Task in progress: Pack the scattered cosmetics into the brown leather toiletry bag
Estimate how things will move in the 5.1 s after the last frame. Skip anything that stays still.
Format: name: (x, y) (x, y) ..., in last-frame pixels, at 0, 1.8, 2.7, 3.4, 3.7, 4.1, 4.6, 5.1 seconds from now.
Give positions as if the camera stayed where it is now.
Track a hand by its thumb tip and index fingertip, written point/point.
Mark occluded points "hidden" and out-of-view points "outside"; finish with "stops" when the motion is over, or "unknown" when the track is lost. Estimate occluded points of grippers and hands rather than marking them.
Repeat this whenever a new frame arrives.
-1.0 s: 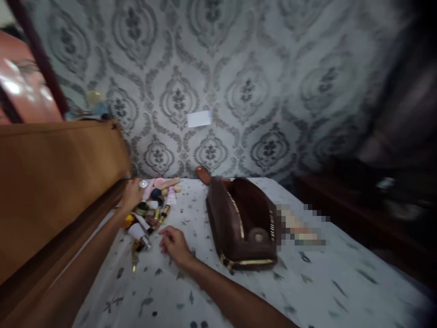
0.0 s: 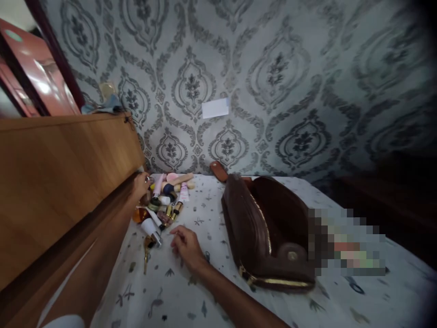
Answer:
round pink compact: (172, 178) (172, 178) (172, 178) (172, 178) (172, 178) (172, 178) (177, 185) (183, 194)
right hand: (172, 237)/(166, 233) (169, 239)/(165, 238) stops

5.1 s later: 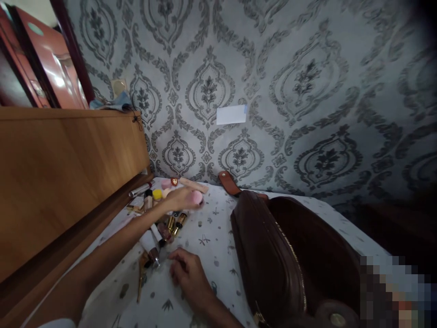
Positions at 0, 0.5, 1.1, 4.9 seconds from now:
round pink compact: (191, 211) (200, 226) stops
round navy blue jar: (172, 197) (173, 196) (172, 185) (170, 191)

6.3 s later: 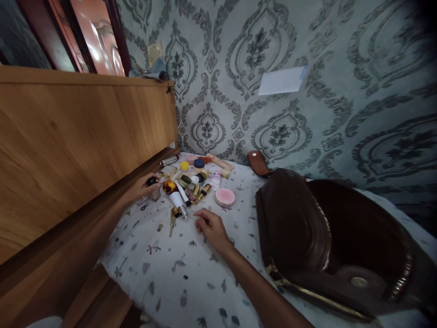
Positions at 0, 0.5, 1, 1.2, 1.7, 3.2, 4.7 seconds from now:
round amber jar: (169, 187) (169, 187) (169, 188) (168, 189) hidden (158, 204) (158, 204)
left hand: (160, 182)/(160, 181) (171, 189)/(175, 181) (170, 196)/(173, 185) (170, 197)/(171, 187) (164, 195)/(169, 191) unknown
right hand: (199, 218)/(193, 217) (199, 219)/(193, 217) (199, 220)/(193, 217) (199, 220)/(193, 217) (199, 220)/(193, 217) (204, 215)/(203, 204) (234, 201)/(225, 207)

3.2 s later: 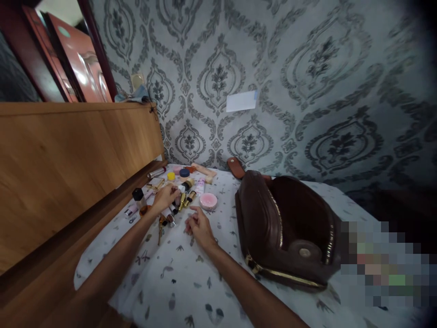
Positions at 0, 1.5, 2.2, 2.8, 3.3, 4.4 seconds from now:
right hand: (189, 218)/(188, 209) (212, 201)/(206, 208) (213, 200)/(201, 201) (207, 204)/(207, 202) unknown

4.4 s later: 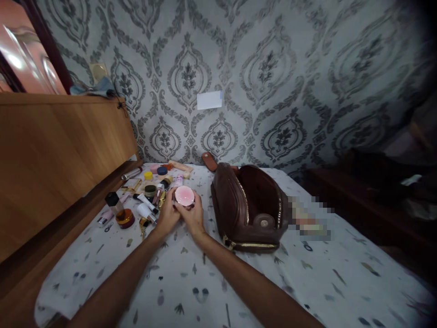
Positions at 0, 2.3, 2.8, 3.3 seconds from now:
left hand: (187, 204)/(179, 188) (197, 219)/(194, 206) stops

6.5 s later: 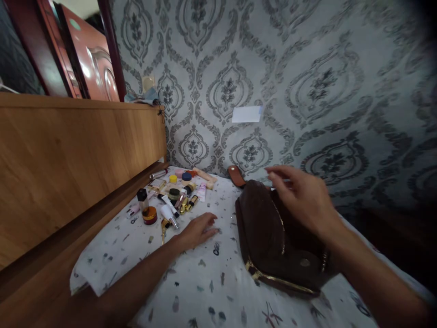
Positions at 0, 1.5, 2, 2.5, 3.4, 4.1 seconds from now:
square glittery compact: (158, 174) hidden (201, 197) (209, 215) stops
right hand: (270, 175)/(262, 173) (202, 244)/(194, 245) (216, 228)/(210, 221) (232, 223)/(216, 218) (227, 225)/(220, 224) (227, 225)/(222, 223)

